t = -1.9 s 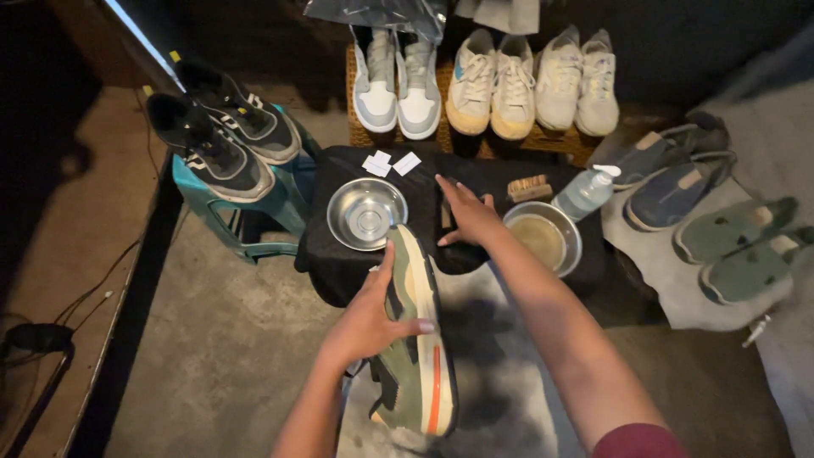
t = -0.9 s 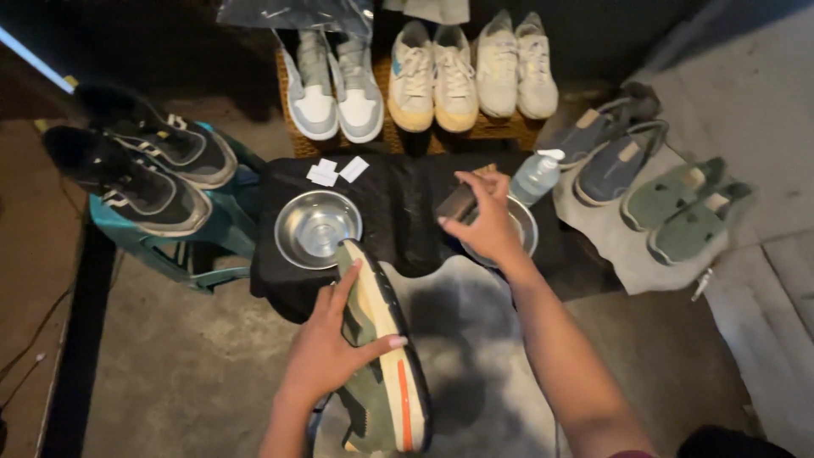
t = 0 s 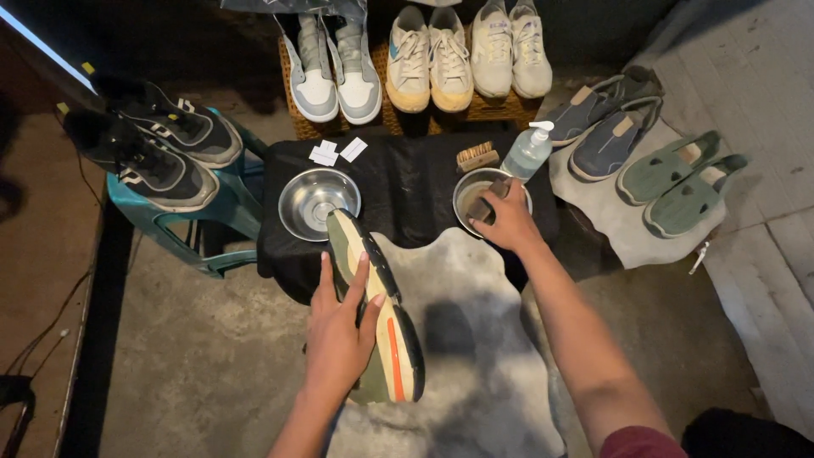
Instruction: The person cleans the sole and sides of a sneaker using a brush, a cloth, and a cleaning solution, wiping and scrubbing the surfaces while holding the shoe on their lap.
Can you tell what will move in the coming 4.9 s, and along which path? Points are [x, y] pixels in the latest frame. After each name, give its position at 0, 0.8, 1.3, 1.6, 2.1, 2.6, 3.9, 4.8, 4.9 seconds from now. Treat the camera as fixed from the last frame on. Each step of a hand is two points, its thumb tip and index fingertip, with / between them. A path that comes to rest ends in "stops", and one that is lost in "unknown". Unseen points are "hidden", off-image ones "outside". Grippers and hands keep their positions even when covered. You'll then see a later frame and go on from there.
dark wooden shoe brush: [490, 200] [508, 190] [523, 170] [511, 175] [506, 170] [508, 184] [524, 193] [504, 201] [504, 201]
left hand: [379, 299]/[366, 256] [378, 304]/[366, 273] [371, 301]/[359, 274] stops
right hand: [471, 223]/[481, 196] [491, 194]/[503, 175] [524, 164]/[531, 148] [505, 166]/[515, 152] [501, 161]/[511, 154] [514, 166]/[513, 171] [552, 188]/[556, 186] [527, 191]/[527, 199] [527, 191]/[527, 200]

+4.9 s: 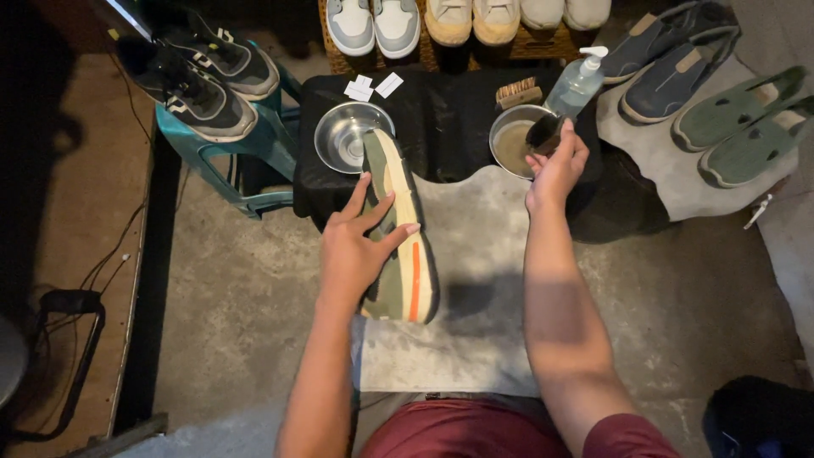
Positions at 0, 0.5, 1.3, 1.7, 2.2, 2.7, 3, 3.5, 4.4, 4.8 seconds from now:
olive green sneaker with cream sole and orange stripe: [397, 226] [387, 235] [395, 238] [397, 240] [397, 241] [397, 239] [397, 242] [398, 242] [401, 241] [409, 245]
dark wooden shoe brush: [544, 134] [552, 131] [561, 126] [564, 126] [560, 127] [545, 136] [546, 138] [552, 129] [417, 294] [413, 316]
left hand: [416, 228]/[391, 192] [407, 244]/[397, 202] [413, 239]/[407, 215] [415, 244]/[410, 219] [423, 259]/[410, 222] [409, 248]/[411, 221] [414, 251]/[411, 225] [414, 253]/[415, 231] [404, 239]/[417, 220] [415, 243]/[427, 225]
right hand: [571, 121]/[570, 134] [563, 115]/[580, 125] [575, 118]/[586, 118] [596, 123]/[588, 117] [586, 120]/[581, 121] [564, 123]/[562, 127] [569, 125]/[563, 131] [573, 119]/[574, 121] [415, 343]/[397, 282] [407, 363]/[391, 309]

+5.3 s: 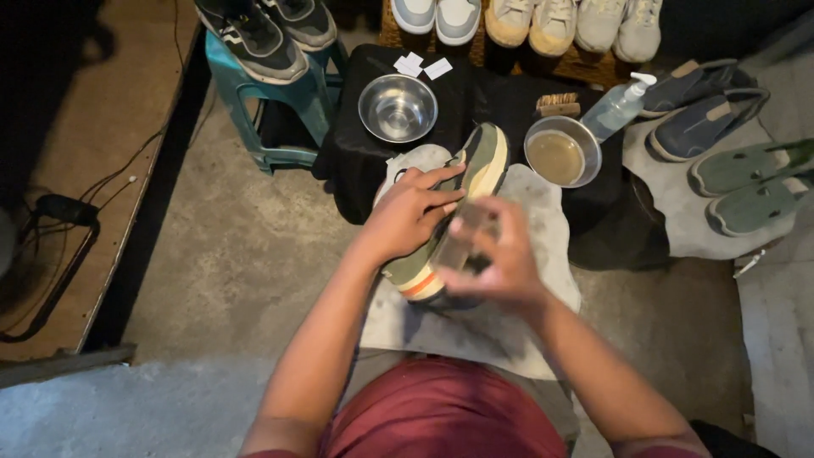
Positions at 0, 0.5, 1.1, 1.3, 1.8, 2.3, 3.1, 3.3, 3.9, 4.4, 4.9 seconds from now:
dark wooden shoe brush: [462, 242] [468, 230] [455, 253] [461, 236] [480, 220] [465, 247] [466, 248] [477, 252] [453, 274] [444, 295] [467, 267]
right hand: [438, 274]/[453, 225] [445, 258]/[461, 214] [427, 277]/[450, 228] [432, 268]/[455, 220] [450, 252]/[475, 200] [433, 284]/[456, 227] [438, 282]/[460, 225] [446, 278]/[467, 225] [425, 312]/[441, 252] [419, 328]/[427, 279] [437, 300]/[457, 248]

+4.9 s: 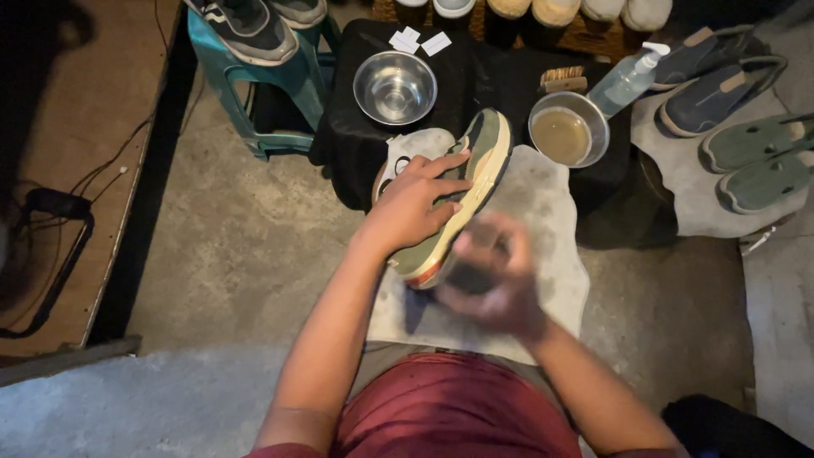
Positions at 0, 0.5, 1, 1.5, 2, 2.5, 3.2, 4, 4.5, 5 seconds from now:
dark wooden shoe brush: [471, 257] [507, 186] [499, 208] [477, 239] [478, 236] [482, 223] [455, 255] [470, 232] [493, 203] [482, 219]
left hand: [454, 210]/[470, 190] [452, 199]/[471, 174] [456, 206]/[485, 178] [451, 207]/[479, 178] [441, 202]/[470, 171] [438, 199]/[471, 175] [440, 202]/[473, 184] [454, 196]/[479, 185] stops
right hand: [440, 291]/[460, 239] [475, 216]/[503, 174] [465, 236]/[487, 193] [449, 271]/[466, 226] [451, 259]/[469, 207] [457, 262]/[473, 201] [425, 296]/[436, 237] [446, 272]/[457, 215] [464, 228]/[484, 181] [449, 244]/[468, 193]

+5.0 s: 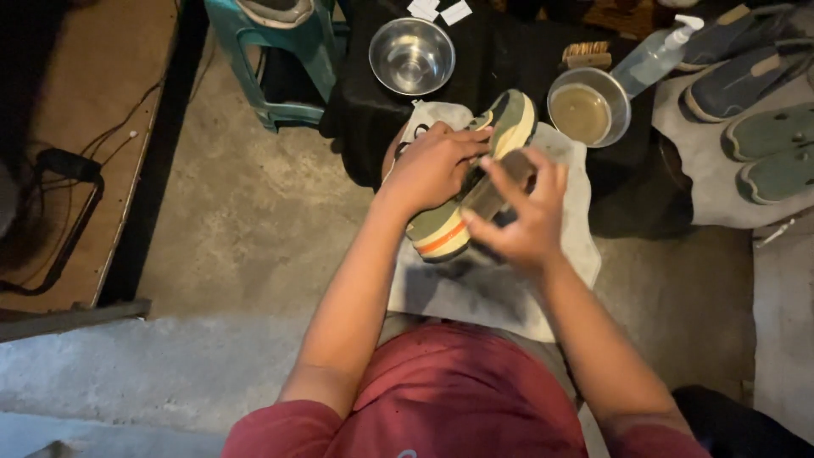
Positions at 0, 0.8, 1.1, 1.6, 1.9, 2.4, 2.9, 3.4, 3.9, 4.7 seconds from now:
dark wooden shoe brush: [497, 188] [505, 202] [508, 213] [502, 208] [519, 190] [479, 243] [495, 205] [532, 166] [532, 164] [520, 184]
left hand: [464, 163]/[489, 154] [462, 163]/[489, 151] [467, 165]/[491, 153] [465, 164]/[491, 151] [467, 163]/[493, 150] [471, 166]/[497, 161] [471, 165]/[503, 156] [470, 165]/[495, 140] [480, 169]/[498, 143] [478, 178]/[498, 153]
right hand: [462, 213]/[485, 160] [466, 228]/[493, 177] [470, 226]/[498, 175] [467, 225]/[496, 177] [488, 210]/[516, 163] [442, 284]/[463, 220] [464, 243]/[481, 180] [495, 197]/[520, 143] [500, 193]/[520, 140] [487, 218]/[507, 162]

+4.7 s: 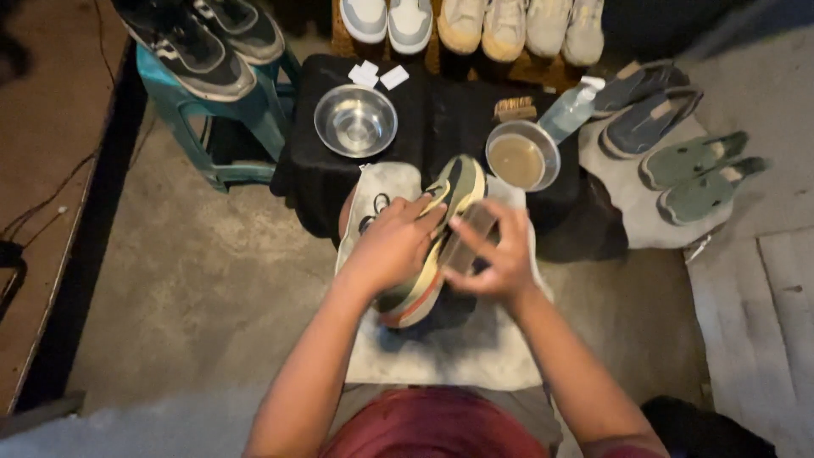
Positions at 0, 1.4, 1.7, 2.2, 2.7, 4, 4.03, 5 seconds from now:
dark wooden shoe brush: [467, 240] [458, 269] [443, 263] [421, 303] [407, 314] [409, 308] [407, 308] [447, 253]
left hand: [427, 238]/[444, 213] [424, 240]/[445, 215] [416, 230]/[437, 209] [425, 227]/[448, 212] [421, 225]/[439, 209] [411, 224]/[436, 208] stops
right hand: [440, 275]/[452, 222] [428, 294]/[449, 248] [414, 294]/[432, 241] [392, 342]/[404, 282] [373, 357]/[382, 305] [375, 342]/[384, 292] [379, 336]/[391, 286] [417, 273]/[433, 229]

